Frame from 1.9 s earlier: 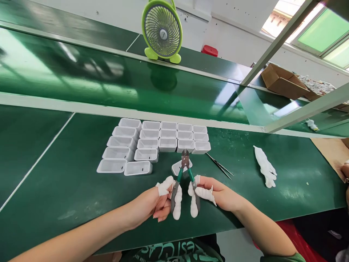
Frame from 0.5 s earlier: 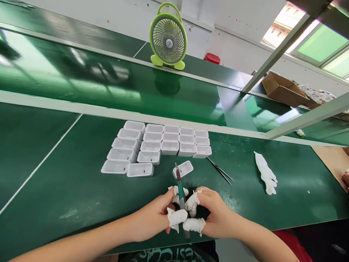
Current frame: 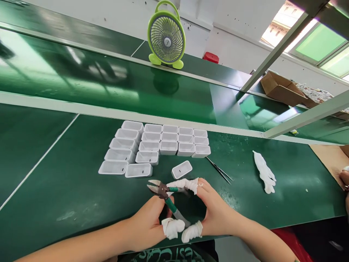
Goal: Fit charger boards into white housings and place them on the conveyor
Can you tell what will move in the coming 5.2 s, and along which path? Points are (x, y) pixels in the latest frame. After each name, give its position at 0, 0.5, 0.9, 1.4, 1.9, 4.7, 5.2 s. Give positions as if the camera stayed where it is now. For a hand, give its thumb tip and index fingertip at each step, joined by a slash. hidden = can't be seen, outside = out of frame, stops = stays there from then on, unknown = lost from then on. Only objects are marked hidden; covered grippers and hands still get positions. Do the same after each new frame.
green-handled cutting pliers: (168, 196) (171, 194) (172, 194) (179, 184) (178, 180) (227, 151) (227, 149)
left hand: (182, 220)/(168, 218) (180, 216)/(170, 217) (181, 217)/(173, 215) (181, 207)/(174, 210) (180, 203)/(179, 204) (180, 206)/(184, 189) (173, 184)/(177, 169)
right hand: (179, 240)/(176, 188) (178, 229)/(181, 203) (181, 224)/(187, 208) (184, 214)/(186, 211) (189, 213)/(188, 208) (230, 143)/(231, 138) (223, 122)/(226, 119)

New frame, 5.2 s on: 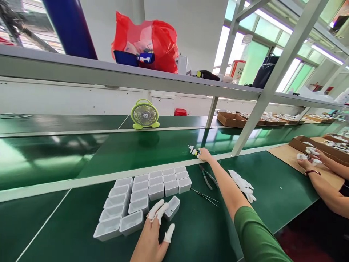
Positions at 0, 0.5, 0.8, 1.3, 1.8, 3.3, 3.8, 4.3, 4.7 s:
charger board with plug cap: (194, 151) (194, 151) (170, 159) (178, 146) (176, 201) (192, 232) (191, 234) (188, 260) (179, 222)
white plastic housing: (172, 207) (172, 207) (172, 207) (176, 211) (172, 216) (163, 231) (164, 230) (168, 239) (169, 224)
left hand: (164, 228)/(166, 210) (167, 225)/(168, 207) (170, 225)/(170, 207) (173, 223)/(170, 198) (174, 226)/(170, 201) (174, 238)/(167, 202) (174, 240)/(168, 204) (175, 253)/(168, 202) (174, 239)/(168, 209)
right hand: (197, 155)/(198, 151) (189, 157)/(189, 153) (180, 158)/(181, 155) (190, 142)/(192, 143) (189, 218)/(181, 191) (192, 254)/(181, 218) (186, 252)/(175, 210) (181, 240)/(168, 224) (180, 226)/(177, 218)

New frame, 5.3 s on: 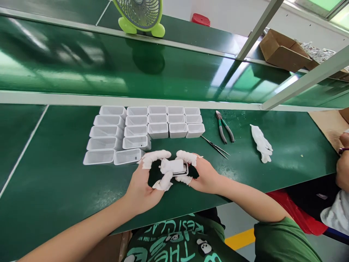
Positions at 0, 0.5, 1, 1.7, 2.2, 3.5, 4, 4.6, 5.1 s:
charger board with plug cap: (174, 167) (172, 168) (174, 170) (168, 164) (160, 156) (174, 150) (176, 150) (174, 150) (175, 146)
white plastic housing: (178, 170) (178, 171) (180, 173) (173, 172) (165, 161) (178, 159) (181, 158) (179, 158) (177, 161)
left hand: (166, 170)/(166, 154) (164, 167)/(168, 159) (164, 179)/(166, 183) (164, 169)/(166, 161) (149, 169)/(158, 155) (158, 168)/(161, 155) (159, 167)/(163, 157) stops
right hand: (177, 176)/(174, 157) (175, 180)/(176, 167) (174, 183)/(173, 166) (177, 180)/(173, 177) (189, 167)/(182, 165) (193, 163)/(185, 160) (199, 160)/(196, 169) (193, 161)/(186, 161) (185, 163)/(188, 153)

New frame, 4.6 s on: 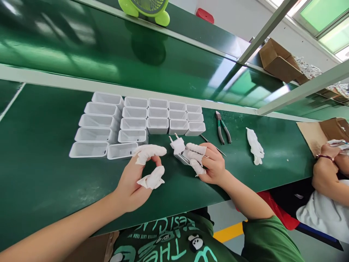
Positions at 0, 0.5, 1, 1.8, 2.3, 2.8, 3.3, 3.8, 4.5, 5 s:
charger board with plug cap: (179, 148) (182, 143) (182, 144) hidden (230, 32) hidden hidden hidden hidden hidden
white plastic housing: (183, 156) (183, 158) (190, 165) hidden (226, 53) hidden hidden hidden hidden hidden
white plastic housing: (122, 151) (122, 151) (122, 151) (122, 151) (122, 151) (125, 151) (141, 153) (143, 153) (145, 153) (146, 152)
white plastic housing: (194, 109) (194, 109) (194, 109) (192, 100) (193, 98) (197, 106) (195, 107) stops
left hand: (158, 165)/(164, 154) (158, 166)/(164, 155) (169, 185)/(185, 164) (161, 166)/(170, 158) (161, 163)/(171, 156) (159, 162)/(166, 153) (165, 168)/(174, 163) (166, 170)/(176, 164) stops
right hand: (193, 160)/(186, 159) (185, 161)/(188, 151) (197, 155)/(185, 154) (217, 91)/(217, 87) (204, 91)/(200, 89) (199, 119)/(195, 105) (195, 134)/(194, 109) (194, 135)/(194, 100) (190, 118)/(201, 96) (189, 115)/(196, 98)

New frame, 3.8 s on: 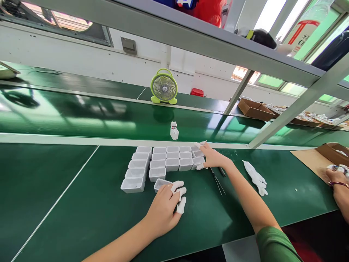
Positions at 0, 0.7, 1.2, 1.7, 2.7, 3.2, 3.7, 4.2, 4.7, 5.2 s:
left hand: (179, 197)/(186, 192) (180, 198)/(187, 193) (180, 200)/(187, 193) (180, 200)/(187, 194) (180, 201)/(186, 196) (141, 167)/(141, 155) unknown
right hand: (198, 170)/(194, 144) (193, 157)/(199, 141) (192, 155)/(196, 143) (189, 144)/(186, 145) (182, 148)/(175, 149) (186, 139)/(183, 131) (198, 169)/(202, 154) (199, 170)/(200, 157) stops

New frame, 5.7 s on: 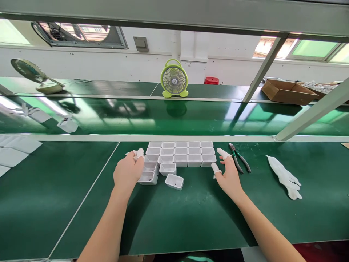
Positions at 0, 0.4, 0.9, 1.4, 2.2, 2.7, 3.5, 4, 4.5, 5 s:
white plastic housing: (174, 182) (174, 182) (175, 182) (191, 177) (202, 168) (208, 169) (211, 168) stops
white plastic housing: (168, 170) (168, 170) (168, 170) (168, 170) (187, 173) (193, 171) (196, 169) stops
white plastic housing: (149, 167) (149, 167) (153, 168) (157, 170) (170, 172) (178, 171) (181, 169) stops
left hand: (140, 158)/(141, 160) (144, 160)/(144, 163) (145, 161)/(142, 163) (149, 162)/(139, 157) (175, 173)/(165, 165) (177, 175)/(169, 174) (177, 173)/(170, 178) (186, 188)/(191, 185) (184, 190)/(189, 188) (181, 182)/(185, 178)
right hand: (214, 166)/(216, 151) (207, 174)/(201, 162) (190, 200)/(191, 200) (196, 183)/(198, 188) (203, 176)/(203, 172) (205, 173)/(206, 178) (208, 174)/(207, 176) (205, 173)/(211, 154) (209, 170)/(212, 156) (211, 163)/(211, 152)

